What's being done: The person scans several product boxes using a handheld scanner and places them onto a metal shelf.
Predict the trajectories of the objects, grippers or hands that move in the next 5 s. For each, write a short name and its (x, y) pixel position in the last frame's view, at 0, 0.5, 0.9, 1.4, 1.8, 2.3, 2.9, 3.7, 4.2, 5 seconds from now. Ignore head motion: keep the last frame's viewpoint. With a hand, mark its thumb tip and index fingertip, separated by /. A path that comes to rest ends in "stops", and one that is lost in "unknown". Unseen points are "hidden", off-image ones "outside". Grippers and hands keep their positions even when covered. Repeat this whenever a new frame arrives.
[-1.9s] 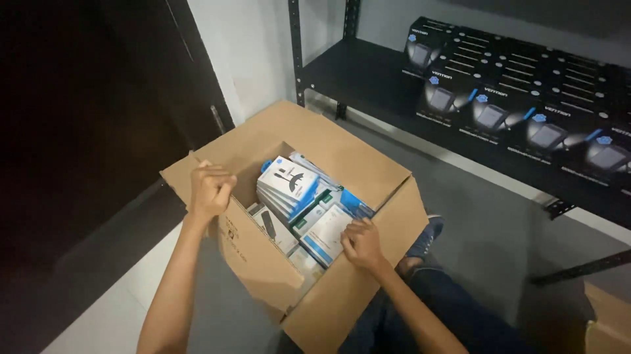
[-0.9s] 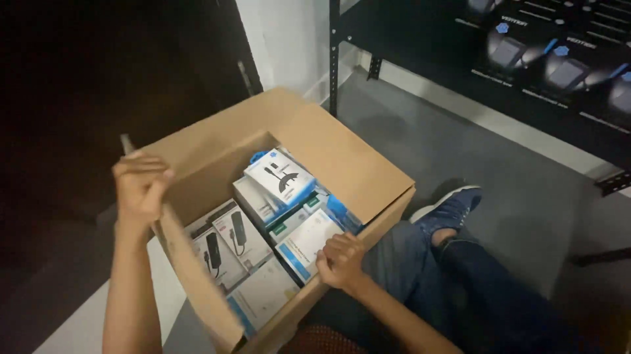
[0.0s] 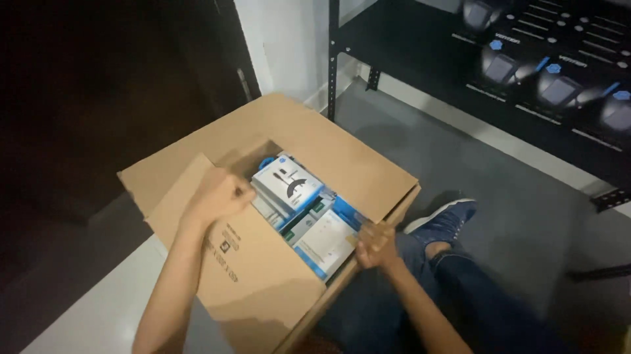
large cardboard carton of products: (276, 216) (285, 207) (302, 193) (311, 195) (318, 186) (320, 183) (310, 180) stops
white and black handheld barcode scanner: hidden hidden hidden hidden hidden hidden outside outside outside (410, 182)
left hand: (249, 191)/(239, 200) (239, 151)/(226, 169) (287, 170)/(274, 181) (306, 183)/(296, 188) (316, 170)/(307, 172) (322, 172)/(317, 175) (507, 248)/(521, 240) outside outside (359, 144)/(364, 128)
right hand: (357, 242)/(364, 246) (373, 219)/(374, 224) (382, 223)/(386, 228) (390, 183)/(396, 173) (410, 168)/(421, 142) (414, 169)/(424, 146) (495, 246)/(504, 233) outside outside (396, 213)/(411, 191)

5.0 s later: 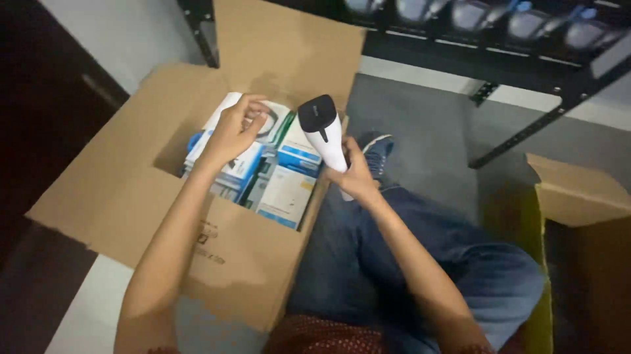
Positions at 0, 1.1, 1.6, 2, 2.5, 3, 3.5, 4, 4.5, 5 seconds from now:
white and black handheld barcode scanner: (325, 138) (338, 141) (317, 148) (325, 125) (321, 126) (303, 146) (295, 155) (305, 147) (313, 142) (320, 128)
white and blue Anker charger box: (301, 141) (303, 109) (270, 66) (294, 84) (301, 91) (247, 81) (235, 70) (261, 65) (263, 66) (260, 75)
left hand: (265, 116)/(264, 98) (304, 120)/(279, 116) (271, 81)/(243, 57) (274, 90)/(287, 90) (278, 106)/(304, 101) (219, 102)/(258, 78) (205, 89)/(252, 57) (247, 89)/(259, 72) (264, 84)/(252, 56) (232, 80)/(277, 78)
right hand: (327, 171)/(333, 144) (324, 171)/(332, 151) (313, 182)/(320, 165) (309, 162)/(315, 143) (307, 165)/(312, 141) (303, 187)/(306, 180) (299, 194)/(302, 188) (304, 189)/(304, 182) (304, 184)/(305, 167) (304, 166)/(311, 139)

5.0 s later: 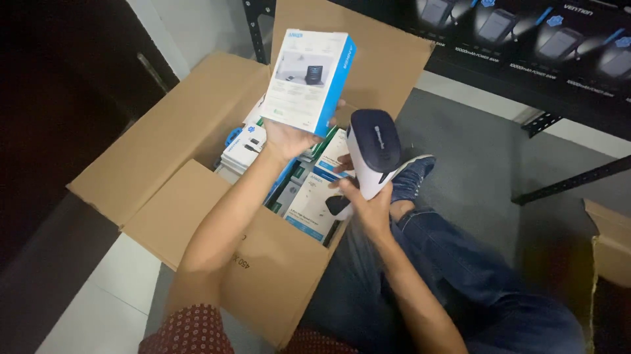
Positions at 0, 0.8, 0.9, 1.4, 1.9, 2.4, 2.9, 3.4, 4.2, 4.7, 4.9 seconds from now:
white and black handheld barcode scanner: (373, 155) (353, 164) (362, 155) (371, 144) (371, 146) (371, 149) (360, 162) (372, 161) (364, 165) stops
white and blue Anker charger box: (308, 81) (318, 83) (317, 84) (343, 70) (343, 65) (349, 69) (322, 71) (325, 74) (319, 77) (316, 77) (314, 74)
left hand: (279, 84)/(326, 88) (277, 78)/(323, 76) (284, 75)/(332, 78) (326, 78)/(336, 83) (324, 76)/(341, 77) (331, 72)/(344, 75) (305, 74)/(306, 78) (307, 77)/(306, 78) (306, 80)/(292, 66) (302, 79)/(286, 66) (302, 76)/(288, 66)
right hand: (339, 183)/(350, 155) (331, 205)/(339, 185) (351, 187)/(365, 159) (339, 176)/(353, 136) (336, 182)/(349, 146) (333, 183)/(345, 154) (345, 193)/(359, 187) (349, 192)/(351, 176) (343, 197)/(358, 185) (352, 196)/(342, 178) (349, 192)/(357, 187)

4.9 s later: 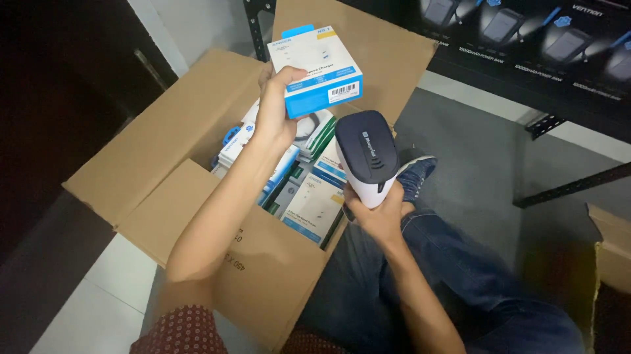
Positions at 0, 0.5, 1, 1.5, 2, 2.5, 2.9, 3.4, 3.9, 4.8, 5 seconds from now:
white and black handheld barcode scanner: (367, 159) (298, 160) (298, 165) (311, 180) stops
white and blue Anker charger box: (315, 71) (277, 32) (278, 30) (324, 31) outside outside outside stops
left hand: (303, 73)/(290, 63) (282, 65)/(248, 38) (281, 59)/(251, 30) (319, 58)/(298, 25) outside outside outside outside outside outside outside
right hand: (348, 190)/(357, 185) (291, 182)/(304, 163) (290, 186)/(307, 155) (350, 82)/(364, 65) outside (389, 20)/outside (378, 28)/outside (378, 26)/outside (379, 8)/outside (380, 16)/(394, 1) (377, 10)/outside

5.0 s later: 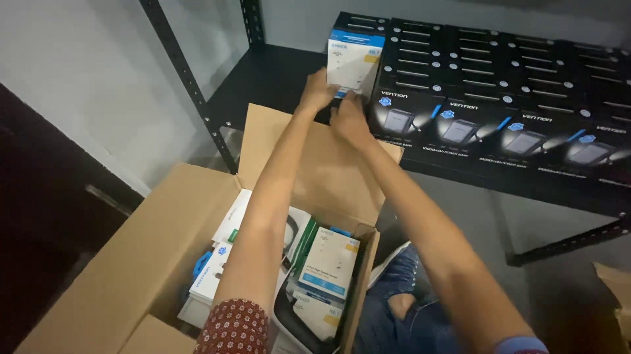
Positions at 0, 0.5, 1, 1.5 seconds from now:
left hand: (341, 86)/(337, 76) (337, 90)/(336, 71) (331, 78)/(327, 54) (277, 156)/(277, 148)
right hand: (332, 107)/(351, 90) (333, 104)/(349, 87) (336, 101)/(344, 87) (309, 193)/(314, 170)

